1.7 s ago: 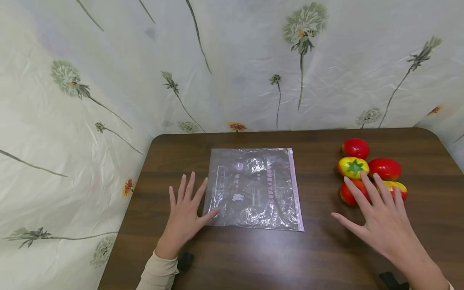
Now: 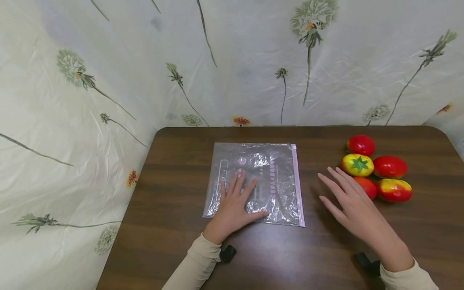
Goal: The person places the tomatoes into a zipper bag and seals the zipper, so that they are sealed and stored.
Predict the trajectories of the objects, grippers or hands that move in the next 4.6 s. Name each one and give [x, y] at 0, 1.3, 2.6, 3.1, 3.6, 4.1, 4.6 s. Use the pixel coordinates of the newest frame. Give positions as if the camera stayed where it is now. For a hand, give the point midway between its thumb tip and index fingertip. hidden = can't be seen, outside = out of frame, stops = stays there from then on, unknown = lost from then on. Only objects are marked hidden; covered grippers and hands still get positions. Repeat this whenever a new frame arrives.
left hand: [269, 194] [263, 189] [262, 188] [261, 186] unknown
right hand: [326, 188] [315, 178] [312, 179] [308, 174] [303, 168] [302, 163] [300, 162]

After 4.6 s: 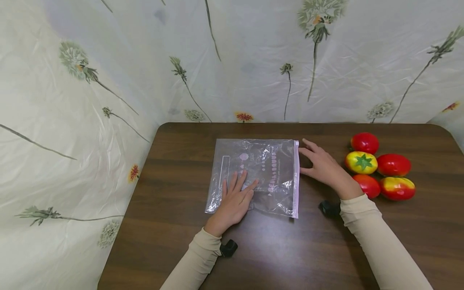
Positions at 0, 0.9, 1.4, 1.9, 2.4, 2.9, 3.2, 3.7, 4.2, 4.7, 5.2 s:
clear plastic zipper bag: [255, 177] [254, 175] [253, 174] [251, 174] [251, 171] [251, 170] [251, 170] [248, 166] [246, 167] [245, 167] [245, 160]
left hand: [263, 183] [274, 185] [310, 187] [303, 191] [295, 186] [293, 187] [290, 185] [285, 180] [285, 178] [283, 175] [278, 173]

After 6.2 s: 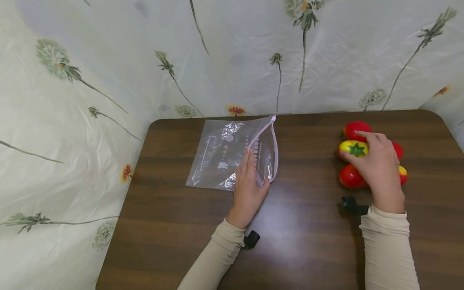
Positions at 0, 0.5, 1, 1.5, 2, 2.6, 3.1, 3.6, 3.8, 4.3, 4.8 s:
yellow-red tomato with green stem: [354, 150] [354, 151] [355, 151] [346, 151] [341, 150] [338, 150] [331, 149] [321, 147] [317, 147] [306, 148] [296, 149]
yellow-red tomato with green stem: [402, 175] [402, 175] [402, 175] [397, 174] [398, 183] [410, 197] [397, 181] [399, 190] [396, 192] stops
red tomato: [397, 151] [397, 151] [397, 151] [383, 146] [382, 146] [399, 153] [389, 147] stops
right hand: [356, 142] [358, 146] [359, 148] [350, 149] [343, 149] [343, 148] [337, 148] [328, 147] [324, 147] [315, 148] [306, 149]

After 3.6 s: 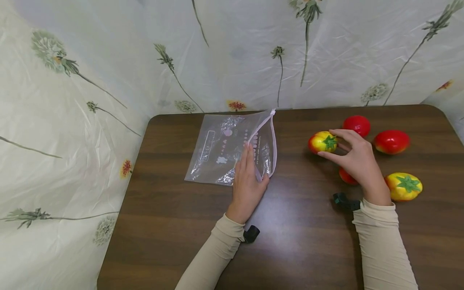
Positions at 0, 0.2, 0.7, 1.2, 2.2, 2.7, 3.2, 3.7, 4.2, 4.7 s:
yellow-red tomato with green stem: [323, 143] [319, 143] [308, 144] [299, 144] [275, 141] [268, 142] [265, 143] [263, 145] [258, 143] [252, 142]
right hand: [329, 143] [326, 143] [317, 144] [308, 145] [283, 141] [276, 142] [274, 144] [275, 146] [272, 151] [269, 152]

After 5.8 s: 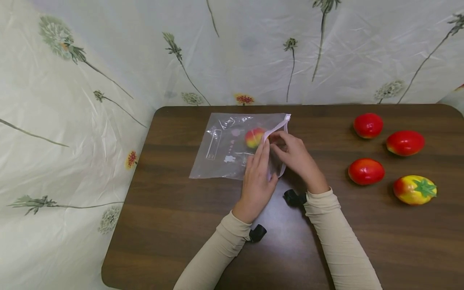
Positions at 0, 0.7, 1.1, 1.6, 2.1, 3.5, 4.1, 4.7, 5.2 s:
yellow-red tomato with green stem: [255, 138] [245, 138] [243, 138] [241, 139] [240, 140] [232, 137] stops
right hand: [278, 142] [275, 148] [273, 148] [269, 148] [275, 150] [268, 150] [274, 152] [277, 155] [286, 160]

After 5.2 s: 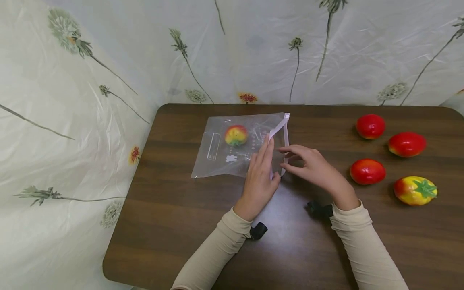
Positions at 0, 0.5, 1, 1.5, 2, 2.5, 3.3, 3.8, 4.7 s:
red tomato: [368, 172] [368, 172] [368, 172] [368, 172] [367, 170] [367, 170] [364, 169] [354, 167] [335, 161]
right hand: [288, 159] [313, 158] [333, 157] [356, 158] [370, 164] [370, 166] [367, 165] [357, 162] [341, 160]

